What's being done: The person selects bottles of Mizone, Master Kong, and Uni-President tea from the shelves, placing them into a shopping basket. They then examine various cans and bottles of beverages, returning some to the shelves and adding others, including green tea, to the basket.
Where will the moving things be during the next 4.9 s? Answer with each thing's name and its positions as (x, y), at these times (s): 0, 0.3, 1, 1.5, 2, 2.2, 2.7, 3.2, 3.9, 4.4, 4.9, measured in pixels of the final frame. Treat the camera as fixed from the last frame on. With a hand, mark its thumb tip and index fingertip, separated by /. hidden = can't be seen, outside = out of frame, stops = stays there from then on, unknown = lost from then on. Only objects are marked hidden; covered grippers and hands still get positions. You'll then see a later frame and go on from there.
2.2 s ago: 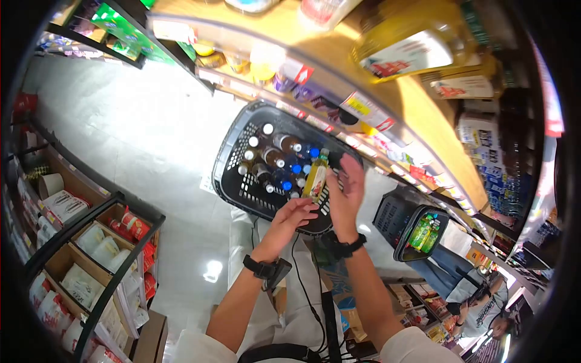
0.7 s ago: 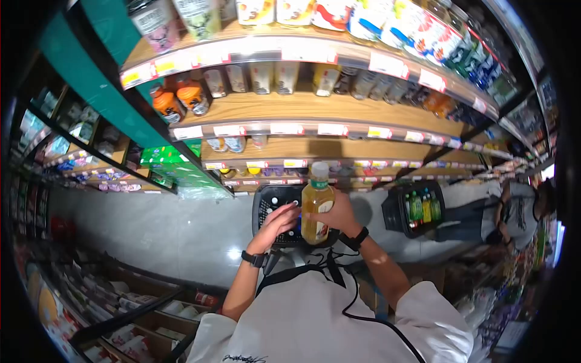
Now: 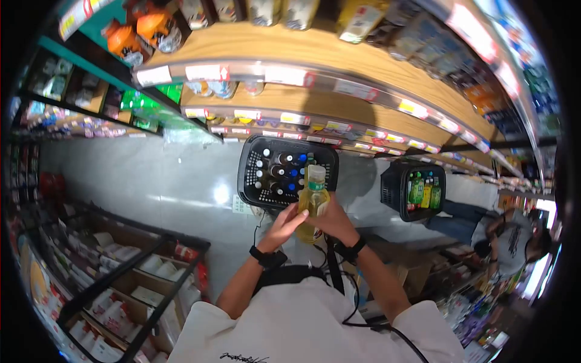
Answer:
yellow tea bottle with green neck band: (313, 207) (300, 193) (299, 178) stops
left hand: (306, 212)/(310, 203) (298, 204)/(297, 196) (296, 193)/(296, 192) (291, 197)/(291, 195) (276, 195)/(279, 197) (271, 185)/(276, 186) (280, 183)/(284, 183) (241, 157)/(250, 158) (179, 69)/(180, 54) (173, 40)/(154, 37) (169, 37)/(128, 31)
right hand: (305, 216)/(321, 194) (296, 199)/(299, 192) (291, 175)/(308, 170) (299, 187)/(308, 178) (317, 204)/(321, 202) (336, 204)/(339, 200) (361, 205)/(361, 202) (316, 193)/(319, 193) (263, 180)/(275, 175) (281, 200)/(289, 197) (289, 200)/(290, 199)

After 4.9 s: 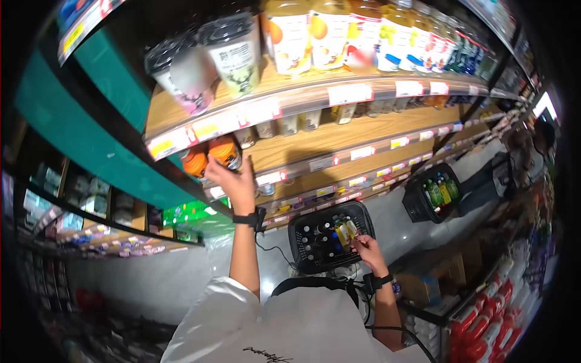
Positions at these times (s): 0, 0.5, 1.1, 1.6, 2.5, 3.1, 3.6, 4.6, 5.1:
clear bottle with pink fruit and blue label: hidden hidden hidden hidden (270, 184) (275, 197) (346, 246) (336, 241) (331, 235)
left hand: (246, 158)/(209, 156) (241, 153)/(211, 152) (247, 151)/(218, 147) (247, 152)/(218, 146) (280, 178)/(258, 171) (290, 201)/(269, 194) (351, 238)/(340, 236) (343, 244)/(333, 244) (340, 233)/(331, 236)
right hand: (353, 242)/(353, 241) (354, 244)/(353, 244) (356, 245)/(354, 244) (359, 249)/(360, 248) (384, 259)/(383, 258) (382, 261)/(382, 259) (362, 257)/(358, 234) (338, 251)/(342, 237) (346, 249)/(348, 249)

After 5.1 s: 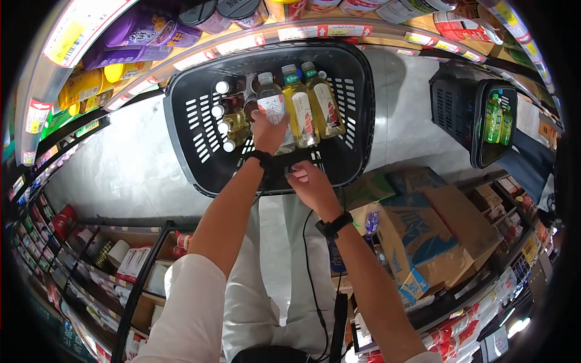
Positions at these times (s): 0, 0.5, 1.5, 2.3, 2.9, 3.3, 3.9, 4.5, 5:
pale tea bottle with white and orange label: hidden hidden hidden hidden hidden hidden (261, 267) (235, 123) (213, 114)
left hand: (289, 116)/(267, 116) (288, 124)/(266, 115) (148, 232)/(149, 217) (96, 310)/(97, 296) unknown
right hand: (289, 176)/(295, 170) (314, 175)/(317, 171) (109, 291)/(100, 265) unknown

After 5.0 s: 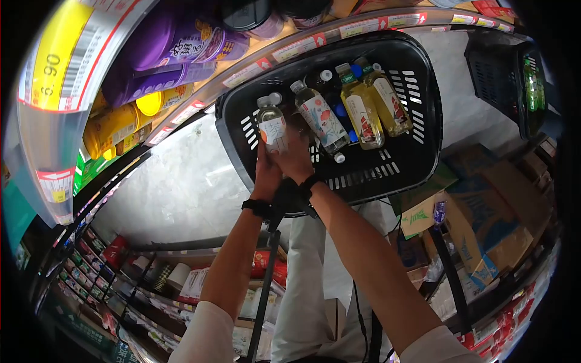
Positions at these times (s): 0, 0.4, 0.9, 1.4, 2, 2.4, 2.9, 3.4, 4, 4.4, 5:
pale tea bottle with white and orange label: (272, 129) (273, 134) (274, 137) stops
large red and white iced tea bottle: hidden hidden hidden hidden hidden hidden hidden (512, 208) (435, 200) (397, 120) (390, 106)
left hand: (280, 153)/(265, 134) (285, 156)/(266, 136) (303, 173)/(291, 157) (422, 224)/(418, 207) (381, 246)/(381, 236) (400, 233)/(396, 222) (462, 210)/(456, 202) (462, 212)/(453, 186) (439, 231)/(421, 197) (410, 144)/(399, 130) (408, 136)/(402, 128)
right hand: (273, 152)/(287, 123) (290, 163)/(297, 146) (356, 194)/(358, 184) (436, 232)/(435, 223) (455, 246)/(456, 239) (514, 73)/(530, 61) unknown

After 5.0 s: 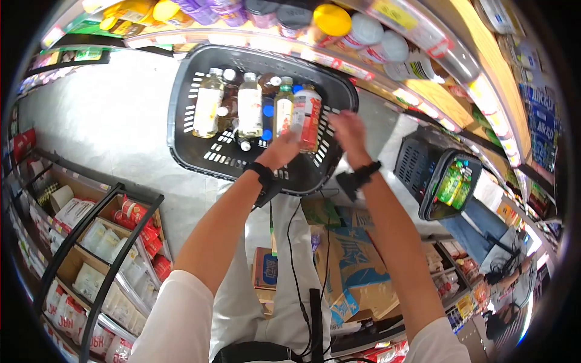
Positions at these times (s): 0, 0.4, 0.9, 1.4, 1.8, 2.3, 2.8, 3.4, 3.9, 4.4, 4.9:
large green and white grapefruit iced tea bottle: (415, 67) (421, 68) (405, 132) (297, 177) (269, 145) (267, 106) (263, 102) stops
pink porridge can with white lid: (386, 48) (386, 48) (386, 48) (386, 48) (386, 48) (386, 48) (386, 51) (356, 110) (282, 144) (281, 113) (283, 101)
left hand: (307, 144)/(306, 139) (289, 146)/(296, 144) (273, 154)/(290, 154) (263, 155)/(290, 151) (272, 158)/(253, 127) (272, 119)/(254, 92) (262, 125)/(257, 103) (263, 133)/(271, 129) (268, 131)/(279, 129) (272, 121)/(278, 112) (281, 121)/(285, 114)
right hand: (330, 114)/(338, 115) (403, 63)/(417, 56) (375, 128)/(418, 122) (290, 167)/(301, 163) (261, 169)/(269, 147) (264, 135)/(266, 118) (370, 63)/(389, 60) (344, 108)/(371, 99) (274, 131)/(279, 129) (271, 121)/(291, 116) (334, 64)/(358, 59)

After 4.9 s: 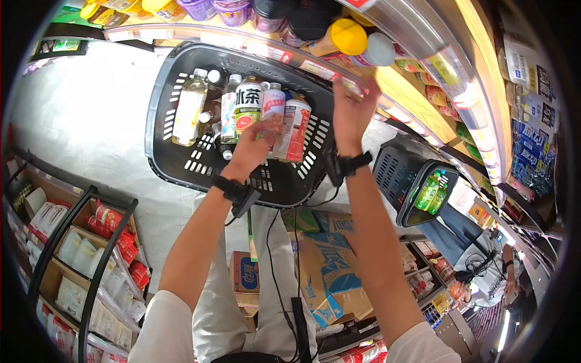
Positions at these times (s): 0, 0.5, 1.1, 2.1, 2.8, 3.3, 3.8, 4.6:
pink porridge can with white lid: (272, 111) (273, 97) stops
pink porridge can with white lid: (370, 52) (378, 100) (284, 167) (219, 107) (217, 95) stops
orange can with yellow lid: (338, 39) (338, 39) (338, 39) (338, 39) (339, 40) (308, 111) (242, 136) (213, 128)
left hand: (273, 136)/(277, 127) (268, 147)/(276, 140) (281, 150)/(291, 164) (220, 113)/(215, 111) (245, 109)/(261, 107) (263, 106)/(286, 103) (228, 140)/(239, 141) (214, 141)/(211, 135)
right hand: (338, 81)/(362, 77) (355, 95)/(397, 91) (293, 148)/(284, 164) (221, 115)/(227, 115) (314, 53)/(342, 43) (311, 111)/(316, 98) (233, 135)/(252, 140) (209, 135)/(219, 136)

